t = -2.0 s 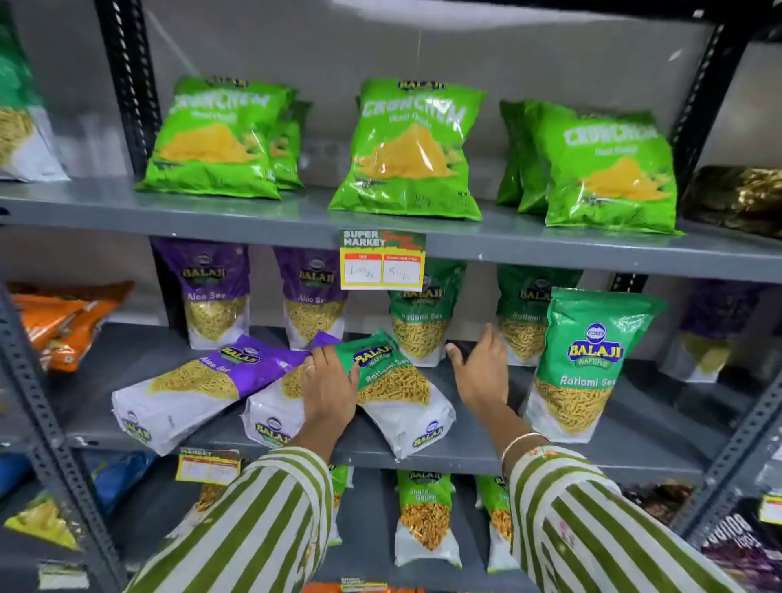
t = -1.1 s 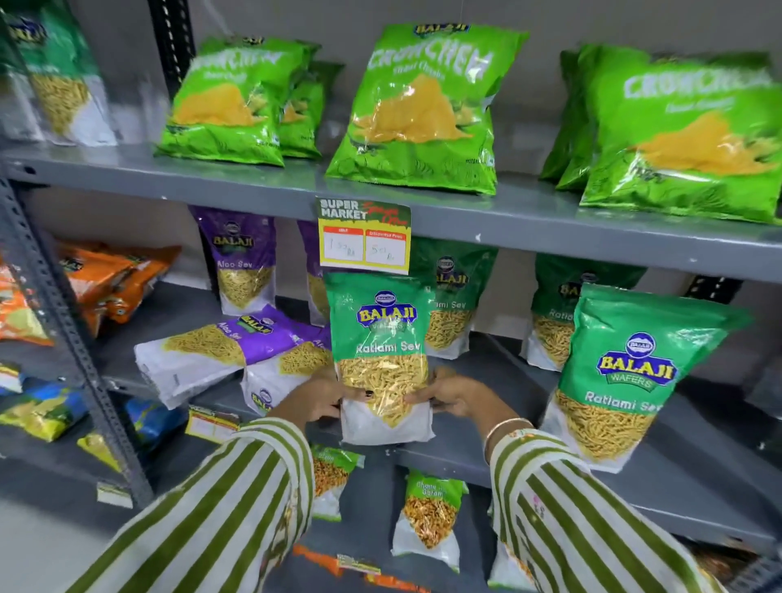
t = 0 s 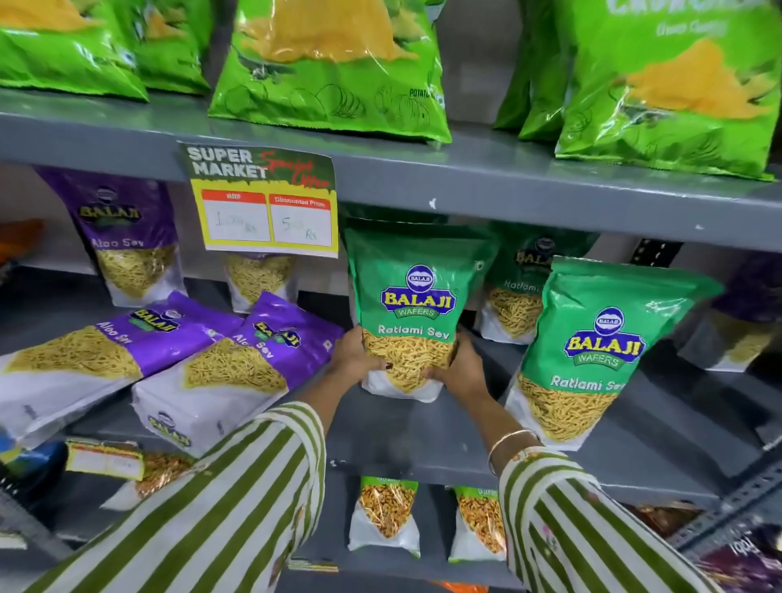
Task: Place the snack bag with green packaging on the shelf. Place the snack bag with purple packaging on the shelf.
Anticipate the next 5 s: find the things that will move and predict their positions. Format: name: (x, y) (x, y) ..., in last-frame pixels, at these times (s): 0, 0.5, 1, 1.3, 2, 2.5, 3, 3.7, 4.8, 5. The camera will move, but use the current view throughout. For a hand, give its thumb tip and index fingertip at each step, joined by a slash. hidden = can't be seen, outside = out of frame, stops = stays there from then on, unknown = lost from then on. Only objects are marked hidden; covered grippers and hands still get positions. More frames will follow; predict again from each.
purple Aloo Sev snack bag: (235, 373) (257, 368) (240, 369) (226, 347) (243, 305) (270, 305) (237, 297) stops
purple Aloo Sev snack bag: (98, 357) (98, 357) (98, 357) (98, 357) (98, 357) (98, 357) (116, 361) (74, 348) (115, 295) (121, 290)
left hand: (384, 366)/(370, 335) (230, 341)/(207, 334) (196, 372)/(183, 384) (179, 393)/(173, 389) (213, 374)/(205, 337) (244, 369)/(235, 329) (56, 325)/(50, 331) (11, 389)/outside (71, 349)/(88, 321) (88, 365)/(98, 330)
right hand: (423, 373)/(450, 341) (364, 389)/(388, 407) (217, 380)/(231, 395) (215, 390)/(227, 390) (243, 375)/(291, 324) (277, 369)/(318, 333) (198, 374)/(223, 397) (48, 389)/(61, 387) (121, 353)/(158, 320) (65, 357)/(172, 331)

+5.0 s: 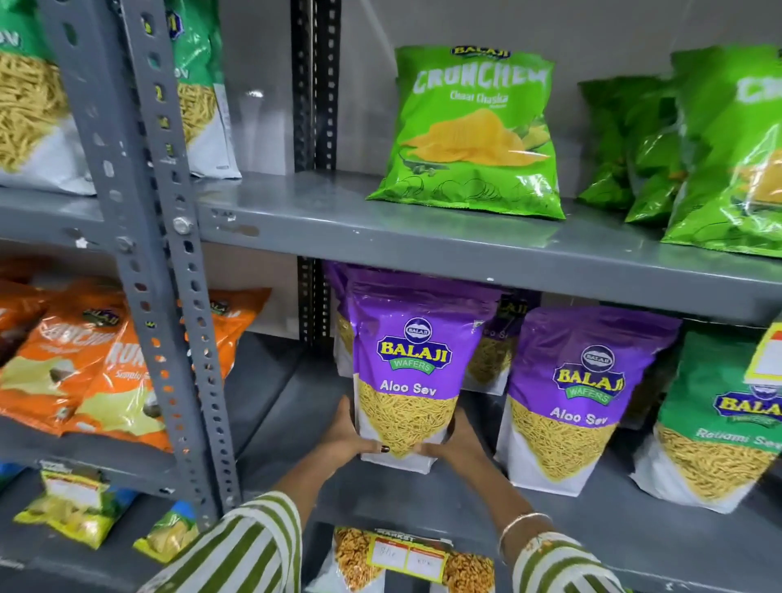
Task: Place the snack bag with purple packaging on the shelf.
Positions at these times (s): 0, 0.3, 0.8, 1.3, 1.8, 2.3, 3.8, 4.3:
purple Aloo Sev snack bag: (577, 401) (577, 401) (577, 401) (577, 401) (577, 401) (574, 399) (540, 417) (510, 405)
purple Aloo Sev snack bag: (409, 373) (385, 377) (349, 384) (348, 377) (336, 375) (328, 379) stops
left hand: (386, 449)/(365, 408) (356, 463)/(341, 423) (331, 469)/(315, 427) (329, 470)/(309, 424) (315, 474)/(291, 417) (518, 484)/(461, 416) (501, 498)/(455, 438) (476, 490)/(439, 444)
right hand: (397, 447)/(434, 412) (367, 471)/(403, 423) (349, 283)/(360, 267) (356, 432)/(394, 398) (360, 454)/(391, 424) (570, 475)/(604, 446) (581, 369)/(612, 358) (506, 487)/(522, 449)

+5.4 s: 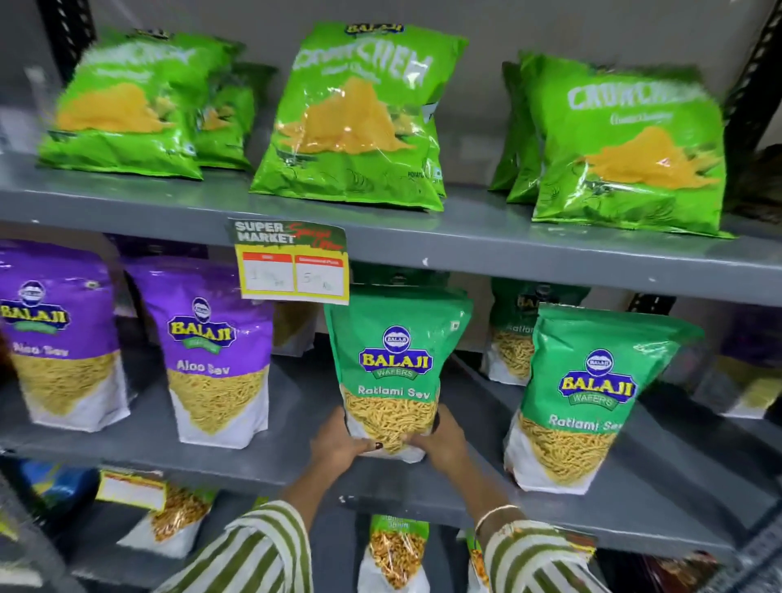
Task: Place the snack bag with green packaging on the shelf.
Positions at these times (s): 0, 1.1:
left hand: (379, 445)/(353, 420) (367, 458)/(343, 423)
right hand: (395, 444)/(421, 421) (397, 385)/(452, 352)

